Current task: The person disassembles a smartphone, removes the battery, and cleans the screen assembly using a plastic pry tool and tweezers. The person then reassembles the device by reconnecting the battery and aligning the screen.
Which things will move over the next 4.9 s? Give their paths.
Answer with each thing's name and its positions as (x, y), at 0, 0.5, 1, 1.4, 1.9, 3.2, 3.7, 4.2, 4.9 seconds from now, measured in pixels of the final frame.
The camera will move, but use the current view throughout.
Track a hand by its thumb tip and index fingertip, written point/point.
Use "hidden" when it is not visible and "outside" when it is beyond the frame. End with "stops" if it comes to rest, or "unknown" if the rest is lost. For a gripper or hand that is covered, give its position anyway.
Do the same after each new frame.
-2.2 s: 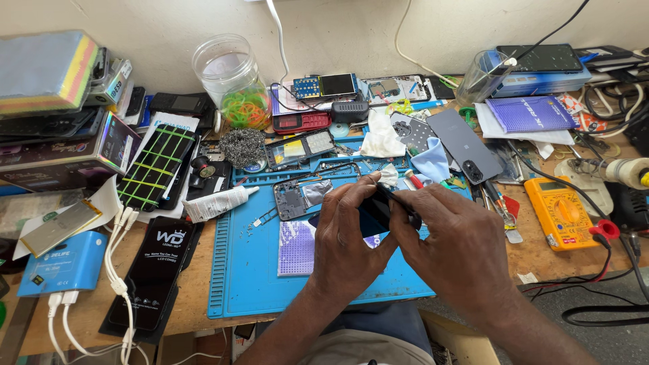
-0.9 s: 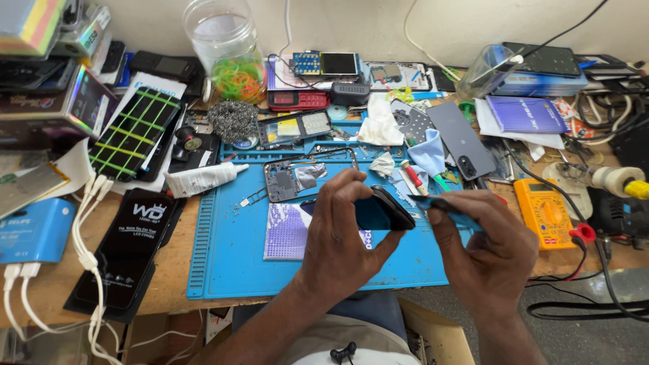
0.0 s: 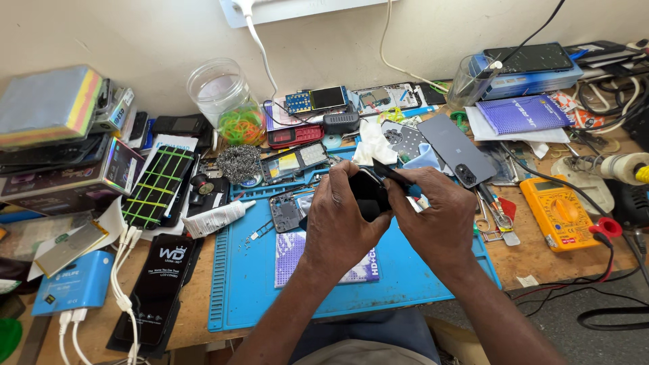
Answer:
black smartphone screen assembly: (361, 201) (361, 199) (359, 198) (357, 206) (346, 209) (357, 214) stops
black phone battery with blue tab: (396, 177) (399, 190) (394, 193) (375, 199) (372, 211) (387, 196) (387, 195) (394, 193) (400, 192)
left hand: (389, 212)/(354, 168) (387, 209)/(355, 166) (388, 209)/(357, 168) (385, 209)/(359, 174) (388, 215)/(357, 185) (393, 222)/(360, 187) (392, 221)/(360, 184) (393, 220)/(362, 186) (396, 221)/(366, 187)
right hand: (390, 182)/(395, 170) (384, 186)/(385, 173) (383, 187)/(384, 175) (381, 200)/(382, 185) (374, 213)/(378, 199) (387, 200)/(383, 181) (385, 200)/(381, 180) (382, 195)/(381, 180) (390, 195)/(385, 181)

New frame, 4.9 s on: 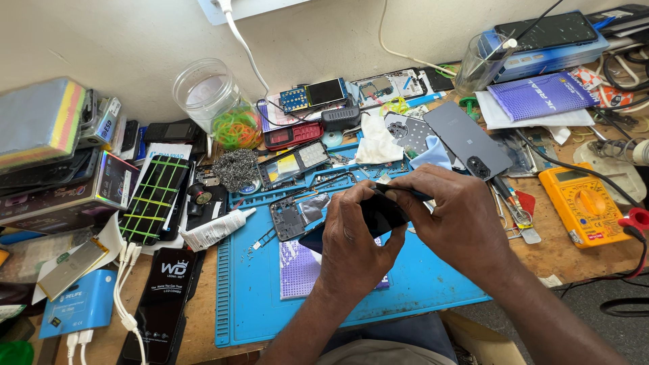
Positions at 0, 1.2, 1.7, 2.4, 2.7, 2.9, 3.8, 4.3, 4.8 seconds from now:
black smartphone screen assembly: (367, 219) (370, 225) (381, 233) (384, 232) (386, 232) (386, 231) (389, 229) (364, 238) (357, 238)
black phone battery with blue tab: (408, 194) (428, 203) (447, 222) (448, 225) (445, 228) (447, 221) (431, 226) (412, 229) (406, 228)
left hand: (405, 223)/(371, 191) (397, 242)/(371, 186) (365, 240)/(377, 218) (369, 247)/(380, 223) (370, 245)/(381, 223) (370, 246)/(381, 223) (373, 253)/(384, 220) (366, 241)/(373, 213) (346, 219)/(367, 226)
right hand: (397, 198)/(391, 182) (412, 209)/(405, 194) (426, 221)/(426, 212) (427, 226)/(427, 217) (427, 226)/(424, 216) (432, 229)/(428, 215) (407, 232)/(406, 221) (388, 234)/(388, 223) (384, 231)/(383, 224)

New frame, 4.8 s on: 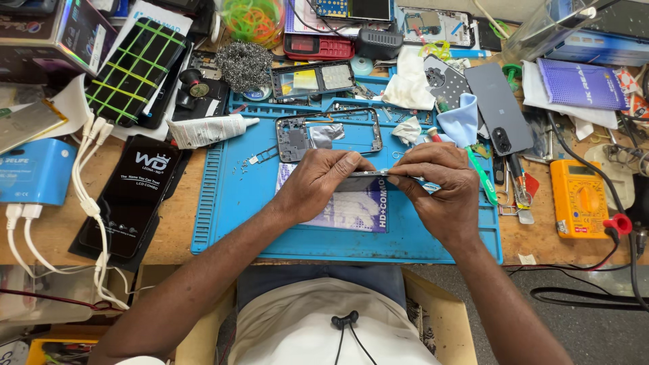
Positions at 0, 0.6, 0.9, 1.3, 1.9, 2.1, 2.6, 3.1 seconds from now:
black smartphone screen assembly: (360, 180) (358, 182) (375, 180) (381, 178) (329, 176) (327, 169) (329, 152) (327, 160)
black phone battery with blue tab: (414, 181) (402, 183) (426, 181) (458, 173) (396, 171) (377, 152) (372, 134) (373, 146)
left hand: (358, 156)/(371, 171) (356, 158)/(368, 168) (358, 167)/(367, 170) (350, 163)/(361, 167) (364, 196)/(357, 152) (349, 179)/(337, 135) (361, 166)/(322, 121) (365, 179)/(320, 133)
right hand: (389, 180)/(393, 172) (376, 182)/(379, 174) (406, 178)/(405, 166) (435, 178)/(437, 165) (376, 177)/(373, 161) (363, 159)/(360, 146) (366, 148)/(367, 134) (365, 152)/(356, 138)

